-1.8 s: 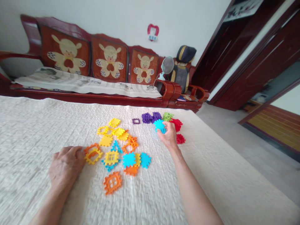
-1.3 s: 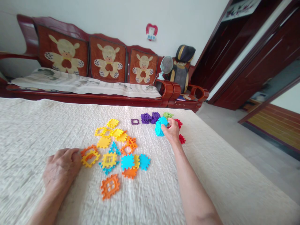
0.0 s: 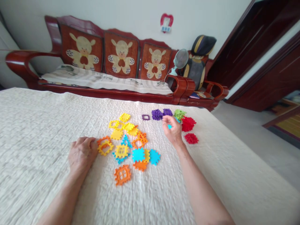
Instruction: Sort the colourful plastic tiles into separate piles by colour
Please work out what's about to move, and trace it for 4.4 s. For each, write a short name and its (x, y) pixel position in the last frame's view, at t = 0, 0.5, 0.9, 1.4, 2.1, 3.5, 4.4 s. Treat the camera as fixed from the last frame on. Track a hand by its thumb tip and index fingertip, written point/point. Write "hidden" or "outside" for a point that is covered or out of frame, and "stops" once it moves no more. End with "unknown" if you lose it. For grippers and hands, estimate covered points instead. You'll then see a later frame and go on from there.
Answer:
light blue square tile: (138, 155) (138, 155) (138, 155) (141, 144) (148, 135) (157, 139) (175, 119)
right hand: (164, 123)/(162, 118) (142, 140)/(138, 136) (139, 164)/(133, 152) (143, 146)/(140, 141) (149, 131)/(151, 134) (156, 144)/(159, 137) (176, 122)/(179, 117)

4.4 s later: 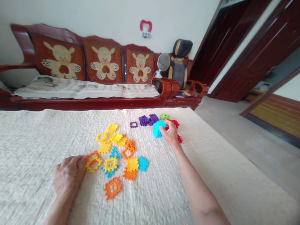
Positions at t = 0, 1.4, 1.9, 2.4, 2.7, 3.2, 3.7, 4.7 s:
light blue square tile: (143, 164) (144, 163) (150, 147) (168, 127) (166, 125) (167, 124) (161, 123) (159, 125)
right hand: (161, 127)/(164, 122) (146, 170)/(142, 158) (151, 154)/(154, 144) (168, 131)/(170, 126) (167, 128)/(168, 124) (167, 127)/(170, 122) (159, 125)/(163, 120) (122, 156)/(118, 150)

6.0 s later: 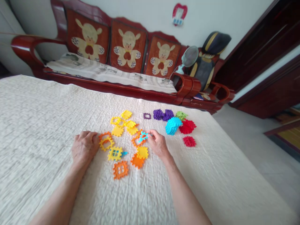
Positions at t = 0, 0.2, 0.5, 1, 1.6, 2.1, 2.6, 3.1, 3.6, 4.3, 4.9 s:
light blue triangle tile: (143, 137) (157, 142) (158, 143) (158, 144) (175, 123) (176, 122) (176, 122) (176, 122) (176, 122) (176, 122) hidden
light blue triangle tile: (120, 154) (120, 154) (120, 154) (120, 154) (120, 154) (120, 154) (120, 154) (120, 155) (123, 149) (125, 150) (176, 119)
right hand: (149, 136)/(146, 134) (162, 138)/(159, 137) (164, 146)/(158, 138) (163, 146)/(158, 142) (180, 127)/(178, 124) (182, 122)/(180, 121) (153, 138)/(150, 138) (125, 155)/(124, 154) (135, 147)/(130, 148) (131, 153)/(129, 150) (180, 122)/(178, 118)

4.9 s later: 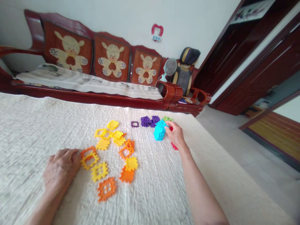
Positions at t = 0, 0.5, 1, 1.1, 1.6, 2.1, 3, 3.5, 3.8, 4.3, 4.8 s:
yellow four-pane window tile: (99, 171) (99, 171) (99, 171) (99, 171) (99, 171) (100, 170) (109, 176) stops
yellow open frame tile: (90, 160) (90, 160) (90, 160) (90, 160) (90, 160) (97, 156) (106, 156) stops
orange open frame tile: (88, 154) (88, 154) (88, 154) (88, 154) (88, 154) (95, 155) (103, 157) stops
left hand: (76, 153)/(79, 152) (76, 154)/(78, 152) (76, 153)/(79, 152) (77, 153)/(79, 152) (75, 155)/(79, 151) (83, 169)/(89, 159) (96, 173)/(98, 162) (98, 174)/(104, 163) stops
right hand: (166, 127)/(164, 123) (168, 126)/(165, 124) (161, 154)/(157, 152) (154, 167)/(149, 163) (145, 169)/(142, 162) stops

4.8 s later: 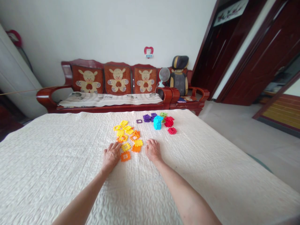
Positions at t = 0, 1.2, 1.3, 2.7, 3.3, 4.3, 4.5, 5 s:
yellow open frame tile: (123, 138) (126, 139) (126, 140) (127, 143) (126, 144) (124, 146) stops
left hand: (119, 150)/(123, 145) (124, 139)/(125, 137) (124, 139)/(125, 137) (125, 138)/(125, 140) (124, 138)/(123, 143) (112, 139)/(114, 139) stops
right hand: (148, 146)/(147, 143) (135, 141)/(133, 136) (135, 142)/(133, 138) (136, 140)/(135, 136) (134, 143)/(132, 140) (140, 135)/(139, 135) (139, 137)/(137, 135) (133, 141)/(135, 137)

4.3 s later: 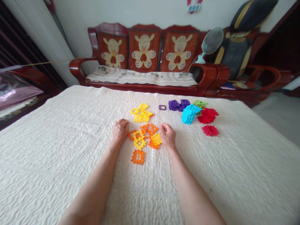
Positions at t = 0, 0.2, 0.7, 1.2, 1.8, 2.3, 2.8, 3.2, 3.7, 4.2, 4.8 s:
solid yellow square tile: (157, 139) (157, 139) (158, 139) (159, 138) (164, 135) (164, 136) (173, 132) (186, 134) (189, 132) (190, 131) (194, 131)
right hand: (161, 127)/(159, 125) (159, 129)/(157, 125) (151, 132)/(154, 127) (160, 127)/(159, 126) (166, 138)/(164, 131) (163, 139)/(166, 130) (172, 135)/(173, 128) (182, 135)/(190, 128) (190, 135)/(193, 128) (189, 135)/(193, 130) (192, 133)/(197, 129)

